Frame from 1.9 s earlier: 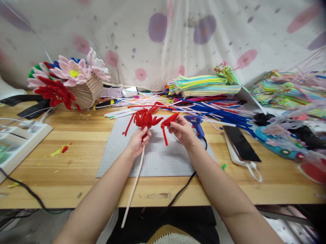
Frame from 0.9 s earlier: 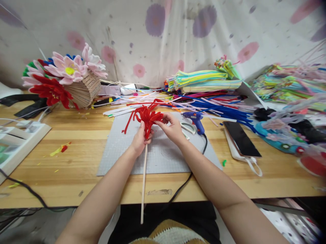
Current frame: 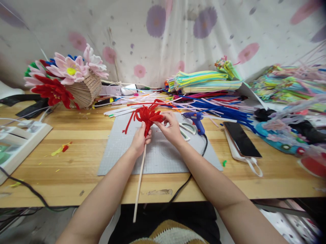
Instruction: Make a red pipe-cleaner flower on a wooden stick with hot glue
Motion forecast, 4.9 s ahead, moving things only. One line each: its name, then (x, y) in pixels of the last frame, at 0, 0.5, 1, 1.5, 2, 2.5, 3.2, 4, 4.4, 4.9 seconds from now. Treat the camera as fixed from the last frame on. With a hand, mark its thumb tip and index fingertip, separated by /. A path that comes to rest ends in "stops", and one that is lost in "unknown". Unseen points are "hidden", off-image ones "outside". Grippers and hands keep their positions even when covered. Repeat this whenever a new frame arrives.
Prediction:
red pipe-cleaner flower on wooden stick: (148, 121) (148, 121) (148, 119) (149, 119) (154, 121) (154, 124) (153, 122) (153, 120) (151, 120) (151, 120)
left hand: (122, 118)/(128, 126) (123, 119)/(127, 125) (129, 120)/(129, 127) (128, 120)/(127, 128) (132, 123)/(129, 129) (132, 131)/(129, 130) (128, 126)/(128, 127) unknown
right hand: (131, 120)/(133, 117) (131, 121)/(132, 120) (131, 120)/(132, 119) (129, 123)/(138, 106) (132, 129)/(137, 110) (131, 133)/(135, 118) (130, 132)/(136, 119) (131, 126)/(137, 118) (130, 127)/(136, 118) (132, 124)/(136, 118)

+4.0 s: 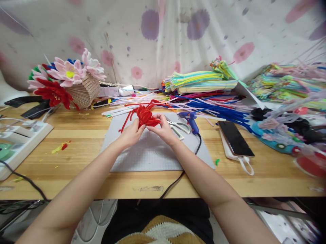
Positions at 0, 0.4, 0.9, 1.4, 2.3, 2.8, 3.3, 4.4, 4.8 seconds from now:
red pipe-cleaner flower on wooden stick: (145, 119) (144, 119) (144, 119) (144, 120) (146, 122) (146, 121) (144, 120) (139, 118) (146, 127)
right hand: (123, 125)/(130, 117) (122, 126)/(129, 118) (124, 124)/(129, 118) (125, 123)/(129, 119) (123, 127)/(130, 120) (124, 127)/(131, 121) (123, 131)/(130, 116) (124, 128)/(123, 126) (126, 122)/(127, 121)

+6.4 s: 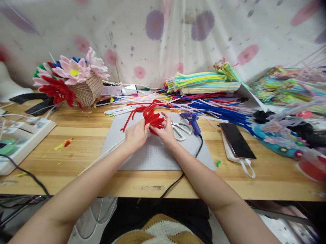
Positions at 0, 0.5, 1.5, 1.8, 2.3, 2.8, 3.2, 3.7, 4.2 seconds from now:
red pipe-cleaner flower on wooden stick: (152, 121) (151, 121) (149, 123) (149, 121) (149, 123) (139, 120) (135, 121) (137, 120) (138, 118)
left hand: (124, 123)/(121, 124) (124, 124)/(120, 124) (121, 126)/(118, 125) (123, 126)/(118, 123) (121, 125)/(119, 123) (114, 113)/(117, 123) (110, 118)/(110, 127) (111, 119)/(116, 122) (111, 117)/(118, 118)
right hand: (127, 125)/(137, 111) (126, 128)/(135, 110) (124, 132)/(131, 119) (125, 130)/(132, 115) (125, 133)/(131, 120) (143, 114)/(144, 111) (139, 117)/(140, 116) (134, 120)/(135, 119) (134, 120)/(135, 119)

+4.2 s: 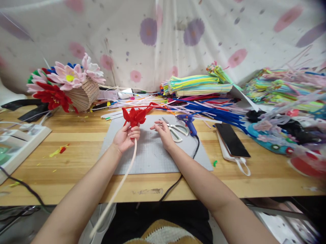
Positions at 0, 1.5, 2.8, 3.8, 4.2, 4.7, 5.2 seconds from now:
red pipe-cleaner flower on wooden stick: (134, 121) (119, 117) (122, 121) (122, 120) (122, 121) (119, 121) (129, 119)
red pipe-cleaner petal: (148, 110) (148, 110) (148, 110) (146, 111) (145, 111) (150, 121) (146, 127)
left hand: (108, 121)/(115, 121) (89, 116)/(87, 109) (87, 124)/(90, 118) (100, 122)/(104, 124) (105, 125)/(105, 125) (106, 122)/(105, 121) (122, 125)/(117, 123)
right hand: (131, 123)/(132, 122) (127, 128)/(130, 125) (130, 119)/(131, 117) (125, 113)/(125, 115) (120, 113)/(122, 114) (133, 115)/(133, 116) (129, 122)/(131, 123)

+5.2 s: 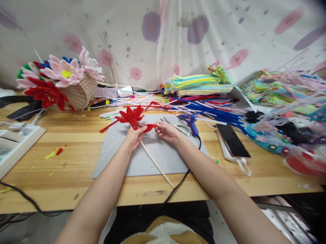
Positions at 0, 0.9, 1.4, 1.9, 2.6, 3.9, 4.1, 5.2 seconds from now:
red pipe-cleaner flower on wooden stick: (131, 119) (126, 120) stops
red pipe-cleaner petal: (148, 127) (144, 125) (144, 127) (140, 129) stops
blue hot glue gun: (191, 121) (191, 121) (189, 119) (170, 125) (166, 127) stops
left hand: (124, 125)/(118, 123) (121, 126)/(117, 123) (121, 127)/(116, 125) (118, 129)/(112, 126) stops
right hand: (131, 122)/(133, 123) (173, 135)/(177, 140) (161, 120)/(163, 120) (145, 126)/(145, 133) (140, 129)/(144, 135) stops

